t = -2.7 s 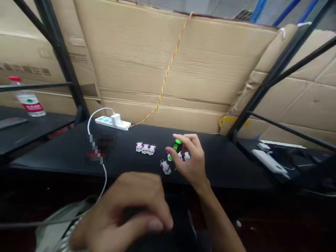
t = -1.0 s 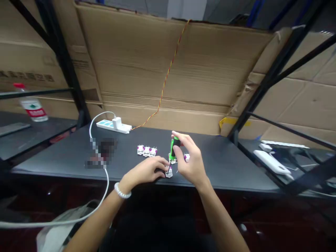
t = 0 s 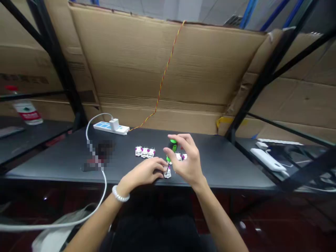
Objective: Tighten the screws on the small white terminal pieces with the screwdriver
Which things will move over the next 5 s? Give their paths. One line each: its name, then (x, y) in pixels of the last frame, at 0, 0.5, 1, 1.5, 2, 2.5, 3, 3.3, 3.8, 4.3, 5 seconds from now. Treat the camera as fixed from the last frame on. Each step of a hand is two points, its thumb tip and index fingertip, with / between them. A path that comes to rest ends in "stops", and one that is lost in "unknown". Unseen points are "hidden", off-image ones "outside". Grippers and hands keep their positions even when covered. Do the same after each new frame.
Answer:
green and black screwdriver: (171, 153) (173, 150) (172, 150) (172, 149) (171, 149) (178, 147) (188, 147) (195, 147) (207, 151) (209, 151) (213, 150)
left hand: (163, 176)/(167, 176) (163, 176)/(167, 176) (163, 176)/(167, 176) (163, 176)/(167, 176) (163, 176)/(167, 176) (164, 176)/(168, 176) (173, 185)/(178, 175) (172, 182)/(177, 175) (171, 178)/(180, 177) (166, 177)/(173, 177) (162, 164)/(166, 164)
right hand: (168, 149)/(168, 136) (174, 147)/(168, 132) (170, 148)/(168, 133) (171, 147)/(168, 131) (173, 147)/(170, 129) (176, 145)/(178, 130) (185, 143)/(190, 132) (193, 143)/(199, 132) (205, 147)/(212, 136) (207, 147)/(213, 136) (211, 146)/(217, 136)

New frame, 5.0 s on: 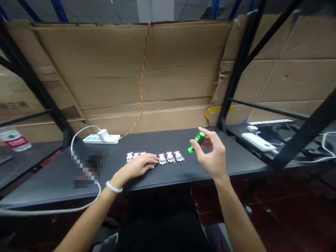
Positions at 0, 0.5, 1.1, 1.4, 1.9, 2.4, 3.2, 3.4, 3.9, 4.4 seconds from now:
green and black screwdriver: (195, 144) (196, 144) (195, 144) (195, 144) (183, 152) (182, 151) (181, 152) stops
white and purple terminal piece: (143, 153) (142, 155) (142, 158) (143, 165) (162, 178) stops
left hand: (154, 166)/(159, 166) (154, 165)/(160, 158) (145, 163)/(149, 153) (140, 167)/(146, 162) (161, 182)/(165, 172) (166, 181)/(169, 173) stops
right hand: (193, 140)/(197, 129) (193, 140)/(197, 129) (193, 140)/(197, 129) (192, 141)/(197, 128) (182, 148)/(185, 135) (180, 148)/(184, 136) (179, 149)/(183, 136) (179, 149)/(184, 136) (178, 150)/(183, 137) (177, 151)/(181, 137)

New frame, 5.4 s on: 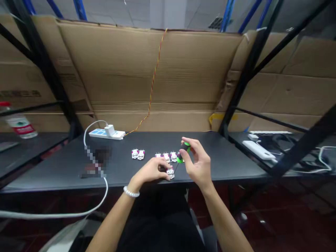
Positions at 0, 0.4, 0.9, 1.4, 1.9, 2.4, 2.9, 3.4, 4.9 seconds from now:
green and black screwdriver: (183, 155) (183, 153) (180, 149) (179, 151) (178, 150) stops
right hand: (182, 150)/(182, 140) (184, 148)/(183, 137) (182, 144)/(179, 131) (180, 145)/(177, 134) (177, 145)/(177, 134) (181, 144)/(175, 131) (176, 145)/(174, 136) (176, 144)/(173, 132) (177, 147)/(173, 130)

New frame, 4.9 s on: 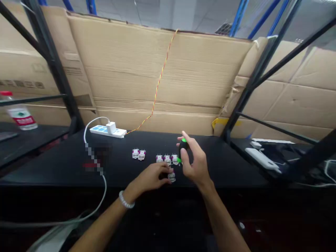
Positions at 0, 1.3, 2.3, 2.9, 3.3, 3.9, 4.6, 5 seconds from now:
green and black screwdriver: (181, 153) (183, 153) (199, 154) (203, 153) (201, 153) (183, 156) (183, 156) (179, 158)
left hand: (172, 182)/(175, 175) (175, 183)/(178, 177) (173, 175)/(170, 179) (176, 173)/(174, 176) (176, 167)/(175, 171) (166, 181)/(171, 176) stops
right hand: (181, 150)/(179, 133) (186, 149)/(184, 132) (206, 152)/(208, 133) (208, 151)/(212, 132) (205, 151)/(208, 133) (184, 152)/(188, 141) (183, 155)/(187, 142) (183, 157)/(182, 143)

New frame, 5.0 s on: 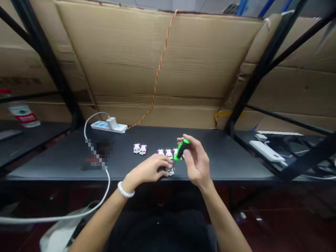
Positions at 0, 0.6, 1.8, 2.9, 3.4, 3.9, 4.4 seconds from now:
green and black screwdriver: (180, 152) (174, 150) (174, 148) stops
right hand: (183, 151)/(183, 136) (171, 146)/(170, 135) (177, 143)/(171, 131) (178, 142)/(170, 128) (174, 144)/(172, 131) stops

